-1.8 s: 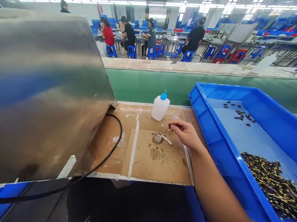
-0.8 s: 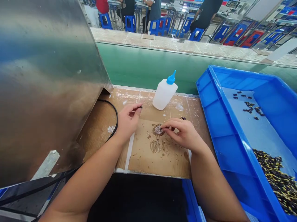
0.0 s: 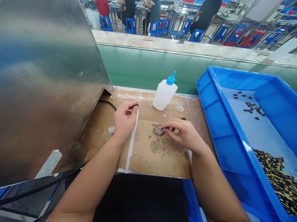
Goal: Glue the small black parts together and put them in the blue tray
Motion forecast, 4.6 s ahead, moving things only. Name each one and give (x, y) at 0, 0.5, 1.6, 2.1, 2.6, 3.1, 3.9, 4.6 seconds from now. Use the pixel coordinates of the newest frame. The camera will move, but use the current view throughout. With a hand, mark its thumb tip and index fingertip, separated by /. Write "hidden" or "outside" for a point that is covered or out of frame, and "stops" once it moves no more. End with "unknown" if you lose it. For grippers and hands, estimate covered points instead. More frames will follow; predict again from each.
small black part with brass pins: (161, 127) (169, 122) (161, 119) (159, 120) (159, 120) (159, 121) (159, 119) (161, 119)
small black plastic cap: (137, 105) (140, 108) (152, 115) (153, 118) (154, 118) stops
left hand: (138, 107)/(138, 103) (141, 108)/(142, 103) (154, 118)/(149, 116) (153, 119)/(148, 119) (156, 121)/(150, 121) (157, 121)/(152, 121) (155, 122)/(154, 120) (153, 123)/(159, 119)
right hand: (166, 128)/(162, 130) (174, 123)/(173, 122) (163, 124)/(162, 121) (161, 126)/(161, 125) (161, 126)/(160, 124) (162, 126)/(161, 124) (161, 124)/(160, 123) (164, 124)/(164, 123)

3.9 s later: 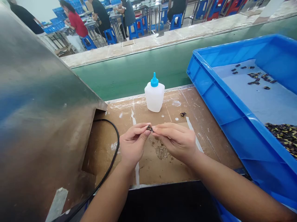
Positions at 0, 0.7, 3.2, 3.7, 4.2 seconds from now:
right hand: (155, 133)/(153, 134) (158, 132)/(157, 133) (261, 172)/(266, 171) unknown

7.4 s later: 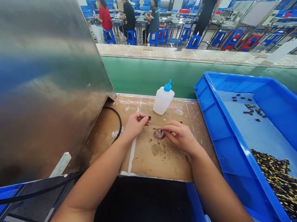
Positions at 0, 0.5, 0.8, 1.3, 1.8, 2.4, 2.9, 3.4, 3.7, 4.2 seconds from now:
small black part with brass pins: (161, 130) (161, 130) (161, 130) (165, 126) (163, 130) (161, 130) (168, 125) (168, 124) (168, 120) (164, 122)
small black plastic cap: (149, 117) (148, 117) (149, 117) (148, 117) (147, 116) (147, 115) (148, 116) (152, 117) (153, 119) (155, 120)
left hand: (150, 116)/(148, 118) (148, 116)/(146, 118) (148, 117)/(147, 118) (149, 116)/(147, 118) (148, 116)/(145, 117) (148, 116)/(145, 118) (148, 116)/(146, 118) (154, 120)/(152, 113) (156, 120)/(153, 117) (157, 122)/(152, 119)
right hand: (165, 130)/(159, 130) (164, 130)/(159, 130) (164, 130)/(160, 129) (167, 127)/(168, 126) (167, 130)/(163, 130) (166, 131)/(161, 132) (172, 127)/(170, 124) (171, 124)/(170, 123) (170, 121)/(170, 121) (167, 124)/(167, 121)

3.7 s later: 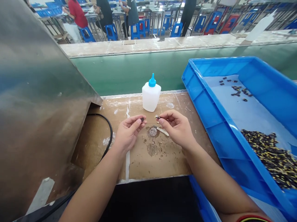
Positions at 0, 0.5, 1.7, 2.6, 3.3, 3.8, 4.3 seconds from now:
small black part with brass pins: (158, 118) (155, 120) (155, 123) (151, 128) (150, 128) stops
small black plastic cap: (142, 120) (144, 121) (147, 123) stops
left hand: (144, 121)/(142, 117) (146, 123)/(141, 121) (149, 128)/(144, 122) (145, 126)/(143, 126) stops
right hand: (159, 120)/(160, 119) (157, 123)/(156, 120) (157, 124)/(156, 120) (155, 132)/(153, 129) (154, 132)/(152, 130) stops

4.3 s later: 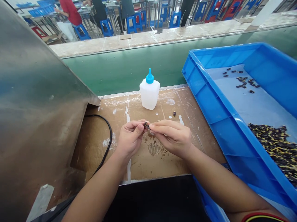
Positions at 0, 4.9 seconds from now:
left hand: (146, 125)/(144, 126) (152, 128)/(149, 122)
right hand: (153, 131)/(149, 130) (229, 175)/(232, 183)

